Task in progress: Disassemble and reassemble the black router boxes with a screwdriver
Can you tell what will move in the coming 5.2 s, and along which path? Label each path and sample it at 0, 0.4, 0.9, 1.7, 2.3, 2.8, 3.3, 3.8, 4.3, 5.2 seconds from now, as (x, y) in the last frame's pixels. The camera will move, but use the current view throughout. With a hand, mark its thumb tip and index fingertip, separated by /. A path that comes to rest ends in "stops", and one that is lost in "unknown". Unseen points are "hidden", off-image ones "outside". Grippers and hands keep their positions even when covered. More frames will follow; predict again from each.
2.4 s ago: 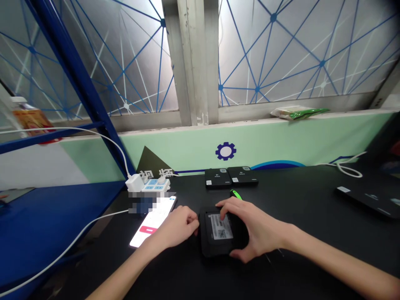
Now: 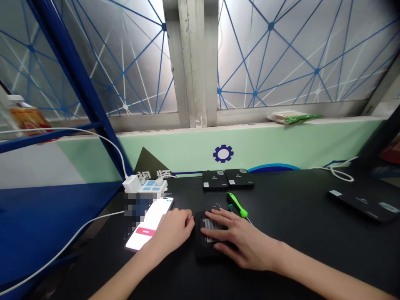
lime green and black screwdriver: (239, 207) (239, 207) (241, 210) (245, 201) (257, 186) (253, 194) (251, 196) (250, 199) (251, 197) (247, 198)
left hand: (190, 217)/(187, 229) (192, 214)/(188, 225) (199, 211)/(198, 210) (205, 219)/(202, 213) (204, 219)/(201, 214) (204, 220)/(201, 215) (204, 219)/(202, 214) (204, 219)/(202, 214) (205, 219)/(201, 214) (203, 215)/(202, 209)
right hand: (217, 250)/(202, 233) (216, 250)/(202, 230) (240, 198)/(234, 190) (241, 197)/(251, 203) (250, 181)/(250, 189) (243, 189)/(243, 198) (241, 191)/(239, 200) (237, 195)/(236, 203) (240, 190)/(238, 200) (244, 185)/(240, 197)

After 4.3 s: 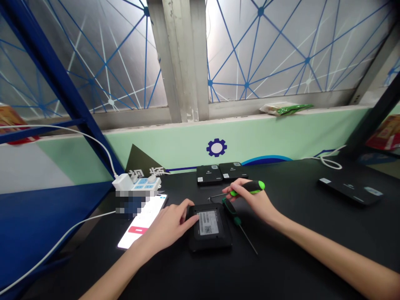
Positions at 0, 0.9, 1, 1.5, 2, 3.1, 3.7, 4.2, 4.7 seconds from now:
lime green and black screwdriver: (242, 190) (239, 191) (239, 191) (239, 191) (239, 190) (232, 196) (234, 196) (243, 191) (244, 192)
left hand: (198, 215)/(195, 210) (196, 211)/(195, 204) (197, 212)/(197, 209) (198, 217)/(203, 212) (196, 216)/(201, 218) (192, 212)/(196, 216) (192, 210)/(196, 210) (193, 212)/(197, 215) (198, 221)/(205, 221)
right hand: (232, 183)/(230, 193) (236, 178)/(232, 190) (236, 178)/(232, 190) (236, 179)/(233, 190) (240, 177)/(237, 189) (231, 190)/(230, 194) (231, 190)/(231, 196) (238, 181)/(239, 191) (238, 182)/(240, 193)

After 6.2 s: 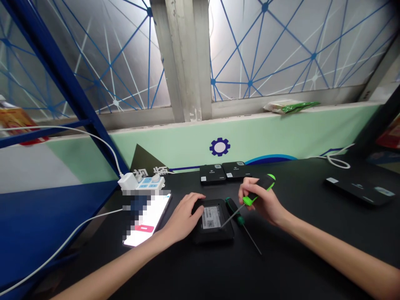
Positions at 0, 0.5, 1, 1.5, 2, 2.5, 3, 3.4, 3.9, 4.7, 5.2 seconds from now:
black router box with white label: (212, 222) (211, 222) (212, 222) (212, 222) (212, 222) (213, 223) (213, 223) (213, 222) (213, 222) (213, 222) (208, 232)
lime green and black screwdriver: (254, 194) (253, 192) (257, 188) (249, 189) (246, 191) (256, 182) (256, 182) (258, 180) (255, 182) (252, 185) (246, 192)
left hand: (203, 206)/(207, 200) (195, 201)/(202, 199) (196, 201)/(203, 202) (196, 201)/(203, 201) (199, 202)/(204, 201) (199, 203)/(205, 202) (201, 203)/(206, 202) (201, 203)/(205, 201) (202, 203)/(206, 201) (206, 211)/(192, 213) (204, 207)/(207, 207)
right hand: (243, 186)/(250, 197) (243, 184)/(247, 195) (247, 178)/(252, 189) (239, 182)/(244, 192) (237, 186)/(240, 194) (245, 175)/(250, 184) (245, 174)/(250, 184) (247, 173)/(251, 182) (244, 176)/(249, 186) (241, 180)/(244, 188) (236, 188)/(239, 195)

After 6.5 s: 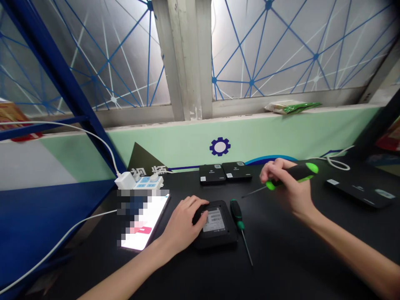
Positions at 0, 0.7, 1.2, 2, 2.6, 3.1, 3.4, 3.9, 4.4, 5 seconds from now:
lime green and black screwdriver: (283, 178) (245, 208) (242, 202) (241, 195) (264, 174) (237, 167) (235, 166) (228, 168) stops
dark green and black screwdriver: (241, 225) (239, 227) (251, 226) (225, 191) (237, 187) stops
left hand: (207, 211)/(211, 206) (210, 219)/(213, 205) (209, 216)/(212, 202) (210, 214)/(214, 204) (219, 237)/(216, 201) (223, 247)/(212, 199) (223, 246)/(213, 200) (222, 246)/(213, 200) (218, 246)/(209, 198) (218, 240)/(207, 197)
right hand: (268, 165)/(277, 183) (236, 213)/(246, 216) (233, 201)/(243, 207) (235, 195)/(231, 192) (249, 160)/(256, 172) (222, 156)/(237, 167) (219, 156)/(233, 167) (212, 164)/(227, 172) (235, 146)/(219, 168) (232, 150)/(223, 160)

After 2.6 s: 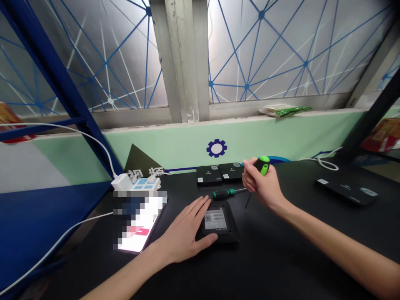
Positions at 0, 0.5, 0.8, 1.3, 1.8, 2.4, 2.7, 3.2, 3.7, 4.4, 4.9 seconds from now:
lime green and black screwdriver: (258, 175) (233, 168) (231, 167) (225, 170) (226, 168) (227, 170) (227, 170) (229, 170) (230, 171) (229, 171) (226, 173)
left hand: (216, 237)/(213, 201) (220, 247)/(209, 199) (220, 246)/(211, 201) (219, 246)/(210, 201) (215, 245)/(207, 199) (215, 240)/(204, 198) stops
right hand: (244, 161)/(251, 173) (218, 158)/(233, 169) (216, 158)/(230, 168) (209, 166)/(224, 173) (230, 148)/(216, 169) (228, 152)/(220, 162) (226, 151)/(224, 158) (226, 150)/(225, 160) (227, 152)/(218, 161) (224, 150)/(221, 157) (223, 158)/(221, 164)

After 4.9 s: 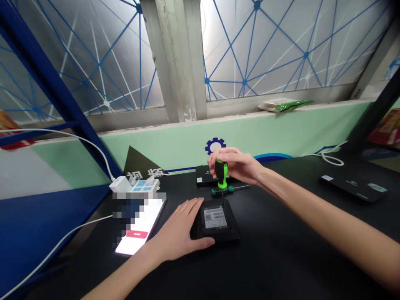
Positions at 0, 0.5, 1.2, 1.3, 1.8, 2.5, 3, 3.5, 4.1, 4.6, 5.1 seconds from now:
right hand: (218, 158)/(217, 165) (219, 149)/(214, 167) (218, 155)/(221, 163) (216, 151)/(216, 166) (222, 159)/(223, 162) (222, 156)/(218, 161) (226, 157)/(221, 166) (217, 161)/(224, 162) (222, 160)/(219, 164) (225, 158)/(233, 172) (227, 154)/(226, 165)

